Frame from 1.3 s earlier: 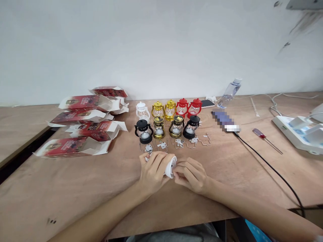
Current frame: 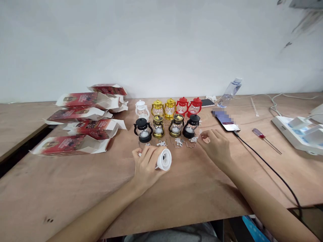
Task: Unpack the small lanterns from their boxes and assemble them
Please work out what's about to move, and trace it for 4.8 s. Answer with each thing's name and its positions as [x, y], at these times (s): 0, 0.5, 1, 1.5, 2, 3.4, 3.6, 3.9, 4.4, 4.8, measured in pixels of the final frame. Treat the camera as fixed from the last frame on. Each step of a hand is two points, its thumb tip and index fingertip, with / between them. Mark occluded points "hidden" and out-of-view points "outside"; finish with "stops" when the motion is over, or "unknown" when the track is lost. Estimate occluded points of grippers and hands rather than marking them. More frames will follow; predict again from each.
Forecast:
white mini lantern: [156, 158] [158, 160] [161, 163] [161, 164] [162, 164] [166, 150] [175, 146] [168, 139] [159, 147] [168, 163]
left hand: [167, 159]/[165, 151] [168, 160]/[167, 151] [171, 163]/[172, 156] [172, 165]/[174, 157] [174, 165]/[173, 157] [181, 157]/[187, 153] [186, 166]/[191, 161] [175, 151]/[186, 150] [170, 153]/[164, 135] [173, 176]/[177, 184]
right hand: [203, 136]/[202, 139] [194, 142]/[193, 144] [175, 165]/[175, 169] [177, 166]/[176, 171] [177, 166]/[177, 170] [178, 150]/[172, 153] [178, 150]/[172, 154] [181, 148]/[178, 146] [208, 131]/[207, 122] [202, 136]/[195, 126]

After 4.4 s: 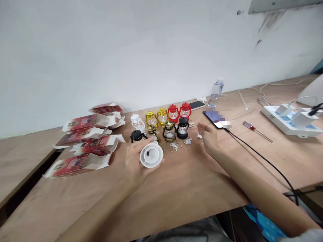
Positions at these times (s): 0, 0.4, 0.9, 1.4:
white mini lantern: [151, 154] [164, 168] [167, 166] [171, 168]
left hand: [162, 158]/[153, 143] [171, 179]/[174, 186] [173, 181]/[178, 185] [175, 186]/[181, 188]
right hand: [200, 131]/[198, 124] [196, 137]/[188, 129] [196, 130]/[194, 125] [192, 134]/[189, 129]

